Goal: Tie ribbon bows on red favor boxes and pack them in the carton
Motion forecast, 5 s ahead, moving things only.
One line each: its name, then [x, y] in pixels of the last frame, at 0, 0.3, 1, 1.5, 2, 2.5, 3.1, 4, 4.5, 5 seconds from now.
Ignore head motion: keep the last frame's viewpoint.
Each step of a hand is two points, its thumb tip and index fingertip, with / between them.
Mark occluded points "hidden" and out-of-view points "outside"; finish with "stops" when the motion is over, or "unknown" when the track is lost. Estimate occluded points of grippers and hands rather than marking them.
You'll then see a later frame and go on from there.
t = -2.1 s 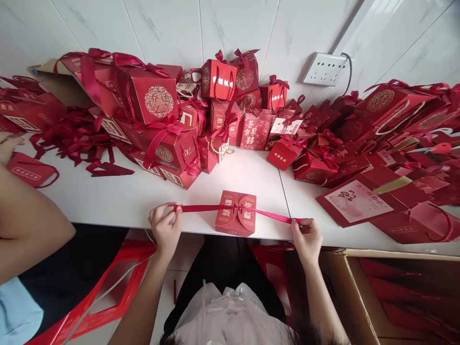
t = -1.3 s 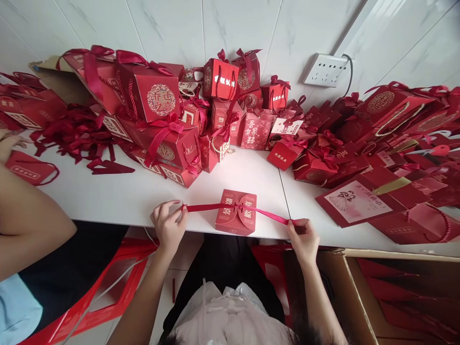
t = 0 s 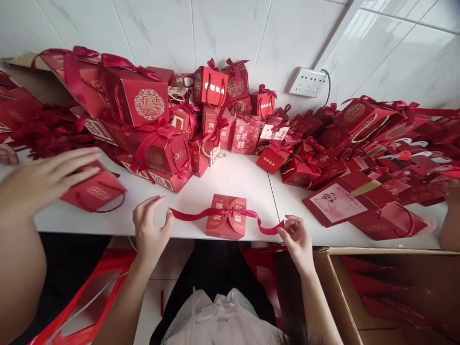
left hand: [170, 209]/[168, 197] [211, 210]/[205, 221] [210, 209]/[200, 218] [212, 212]/[203, 222] [209, 211]/[214, 215] [224, 202]/[227, 206] [234, 192]/[231, 192] [229, 208]/[228, 213] [226, 205]/[224, 208] [226, 205]/[217, 211]
right hand: [281, 225]/[286, 218] [262, 208]/[253, 214] [248, 213]/[249, 224] [238, 212]/[230, 213] [234, 206]/[224, 210] [231, 206]/[233, 198] [230, 207]/[233, 198] [235, 206]/[237, 205] [234, 206]/[234, 205] [232, 208]/[232, 207]

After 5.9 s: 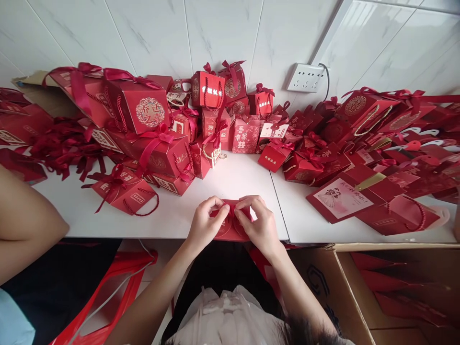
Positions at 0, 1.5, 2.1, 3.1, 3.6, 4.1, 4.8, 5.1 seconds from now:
left hand: [227, 204]/[221, 216] [216, 216]/[215, 223] [222, 222]/[220, 233] [218, 213]/[214, 222] [216, 212]/[211, 223] [215, 214]/[210, 223] [218, 218]/[231, 218] [231, 213]/[231, 217]
right hand: [237, 209]/[236, 211] [263, 217]/[254, 219] [244, 214]/[252, 231] [246, 217]/[248, 226] [252, 215]/[255, 225] [263, 210]/[264, 214] [221, 205]/[216, 207] [220, 199]/[220, 201]

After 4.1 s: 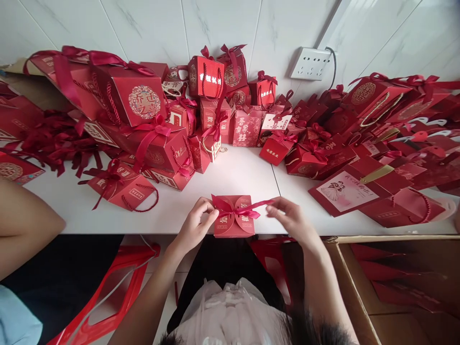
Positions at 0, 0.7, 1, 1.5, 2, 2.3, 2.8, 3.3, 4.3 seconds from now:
left hand: [216, 209]/[211, 219] [219, 213]/[233, 213] [232, 209]/[233, 212] stops
right hand: [266, 204]/[267, 209] [222, 200]/[217, 203] [221, 194]/[221, 197] [222, 185]/[221, 188] [260, 213]/[260, 228] [260, 202]/[259, 195] [255, 197]/[258, 198] [255, 192]/[258, 198] [234, 191]/[234, 187]

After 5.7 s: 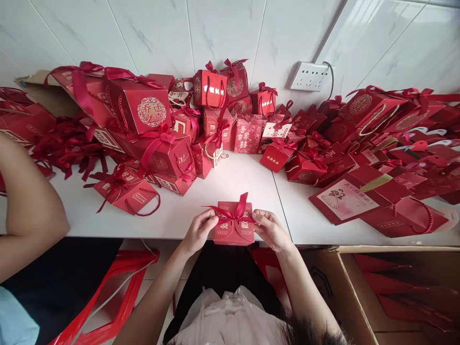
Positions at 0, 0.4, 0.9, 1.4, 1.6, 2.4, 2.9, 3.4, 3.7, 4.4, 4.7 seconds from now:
red square favor box with ribbon: [234, 222] [234, 222] [236, 226] [237, 225] [238, 225] [238, 224] [238, 223] [239, 223] [239, 224] [231, 230] [223, 230]
left hand: [217, 216]/[208, 227] [220, 217]/[210, 226] [216, 222]/[232, 217] [229, 217]/[235, 217] [231, 217]/[235, 218] [231, 219]/[235, 220] [231, 220]/[235, 221] [231, 219]/[235, 221] [230, 219]/[238, 216] [227, 219]/[228, 201] [233, 251]/[207, 213]
right hand: [251, 212]/[261, 224] [253, 195]/[253, 190] [223, 198]/[225, 202] [226, 197]/[226, 196] [224, 202]/[219, 189] [217, 199]/[214, 196] [245, 185]/[243, 193] [252, 194]/[253, 196] [235, 194]/[234, 192] [239, 213]/[240, 213] [243, 221]/[244, 226]

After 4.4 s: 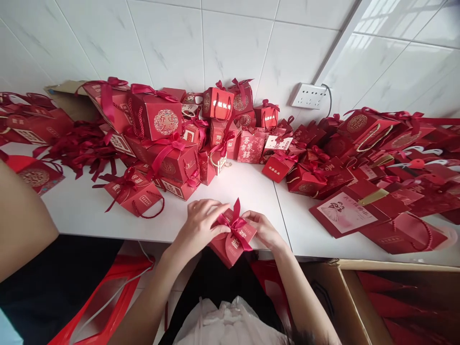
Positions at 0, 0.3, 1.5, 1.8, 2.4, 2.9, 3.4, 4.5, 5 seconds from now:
red square favor box with ribbon: [232, 236] [225, 235] [223, 216] [220, 214] [220, 213] [222, 213] [241, 215] [299, 244] outside
left hand: [229, 224]/[231, 207] [235, 256]/[211, 217] [220, 206]/[228, 208] [197, 197]/[199, 198] [205, 204]/[201, 216] [207, 201]/[205, 209] [244, 239]/[250, 242] [264, 232]/[264, 235] [274, 249]/[285, 228]
right hand: [241, 219]/[242, 220] [244, 227]/[245, 233] [225, 238]/[217, 252] [260, 212]/[249, 229] [235, 200]/[241, 213] [239, 234]/[237, 189] [243, 235]/[266, 188] [289, 267]/[356, 219] outside

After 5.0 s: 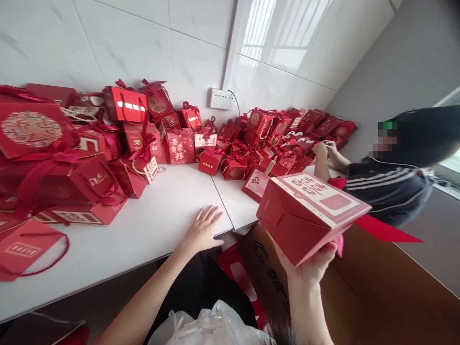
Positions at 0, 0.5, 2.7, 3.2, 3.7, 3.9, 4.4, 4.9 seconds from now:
red square favor box with ribbon: [310, 216] [294, 223] outside hidden hidden hidden hidden hidden
red hexagonal favor box with bow: [68, 182] [68, 182] [68, 182] [68, 182] [68, 182] [68, 182] [58, 189] [171, 224]
left hand: [220, 236]/[225, 214] [210, 232]/[224, 215] [221, 227]/[224, 212] [215, 228]/[223, 214] [206, 235]/[218, 219] [133, 220]/[129, 205] [76, 197]/outside [174, 247]/[150, 231]
right hand: [330, 241]/[306, 197] [286, 241]/[322, 218] outside unknown

